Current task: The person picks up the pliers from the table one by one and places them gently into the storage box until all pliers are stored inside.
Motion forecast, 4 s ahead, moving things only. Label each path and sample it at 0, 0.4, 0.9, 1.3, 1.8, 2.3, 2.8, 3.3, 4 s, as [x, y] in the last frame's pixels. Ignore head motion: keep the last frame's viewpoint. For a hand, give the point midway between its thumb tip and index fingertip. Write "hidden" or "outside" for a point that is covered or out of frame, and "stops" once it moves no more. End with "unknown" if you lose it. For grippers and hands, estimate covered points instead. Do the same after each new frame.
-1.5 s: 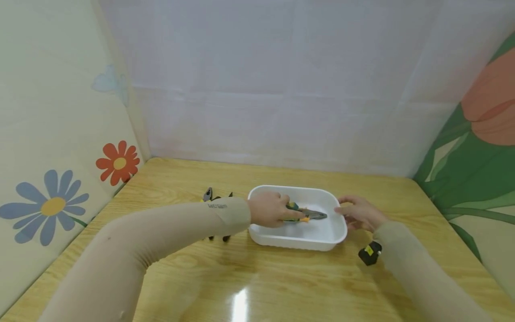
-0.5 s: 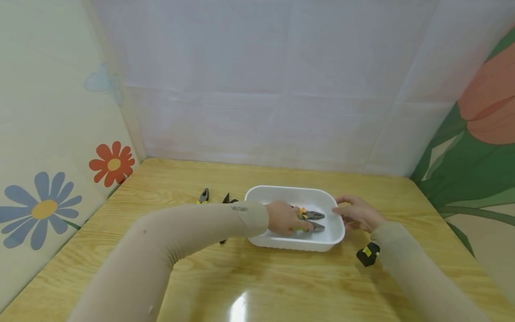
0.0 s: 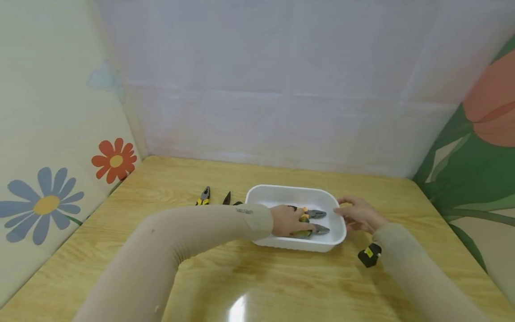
left hand: [312, 234] [308, 234] [301, 215] [286, 204] [263, 197] [241, 194] [224, 199] [214, 204] [211, 209]

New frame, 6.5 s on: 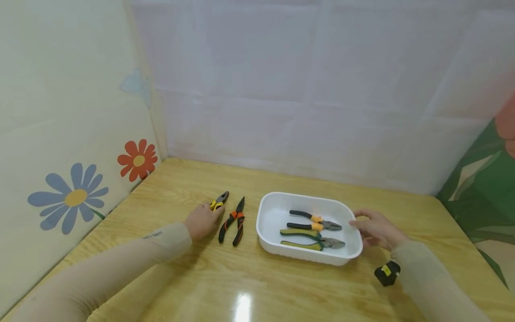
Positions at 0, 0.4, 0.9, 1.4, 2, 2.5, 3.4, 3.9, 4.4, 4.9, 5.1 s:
yellow and black handled pliers: [214, 207] [214, 206] [213, 197] [218, 188] [225, 183] [234, 183] [258, 193] [271, 198] [281, 201] [294, 204] [298, 206]
left hand: [222, 216] [222, 216] [222, 206] [225, 197] [231, 192] [239, 195] [261, 205] [273, 210] [285, 214] [299, 217] [303, 218]

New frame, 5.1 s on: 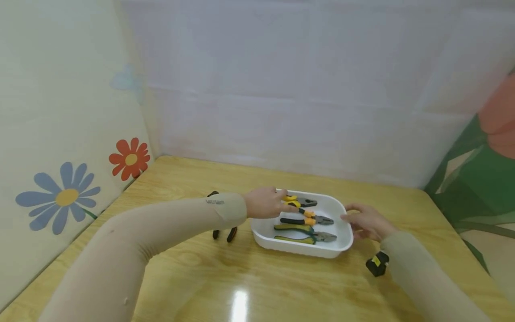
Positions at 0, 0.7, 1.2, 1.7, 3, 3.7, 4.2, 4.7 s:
yellow and black handled pliers: [289, 201] [301, 208] [305, 215] [309, 220] stops
left hand: [296, 213] [306, 221] [311, 226] [317, 232] [311, 219] [282, 205] [263, 200] [243, 202]

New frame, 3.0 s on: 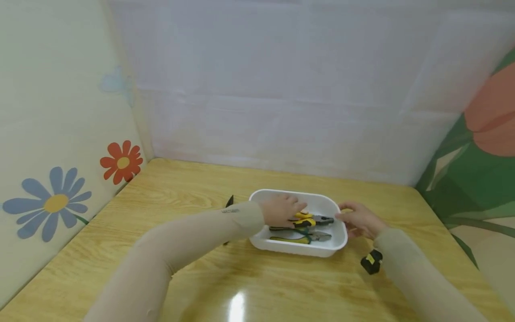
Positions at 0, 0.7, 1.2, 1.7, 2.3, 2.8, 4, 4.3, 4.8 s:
black and orange needle-nose pliers: [229, 204] [229, 204] [229, 204] [229, 204] [228, 219] [229, 218] [221, 207] [221, 204] [230, 195]
left hand: [306, 217] [278, 204] [259, 200] [239, 202] [235, 217] [237, 223] [232, 213] [231, 207] [240, 203]

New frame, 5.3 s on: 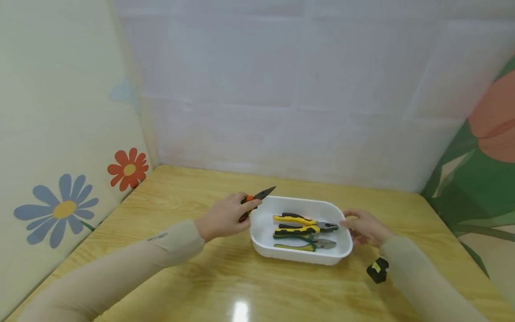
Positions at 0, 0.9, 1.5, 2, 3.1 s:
black and orange needle-nose pliers: [248, 202] [281, 210] [289, 214] [299, 221] [307, 231]
left hand: [258, 212] [289, 222] [296, 226] [303, 231] [313, 243]

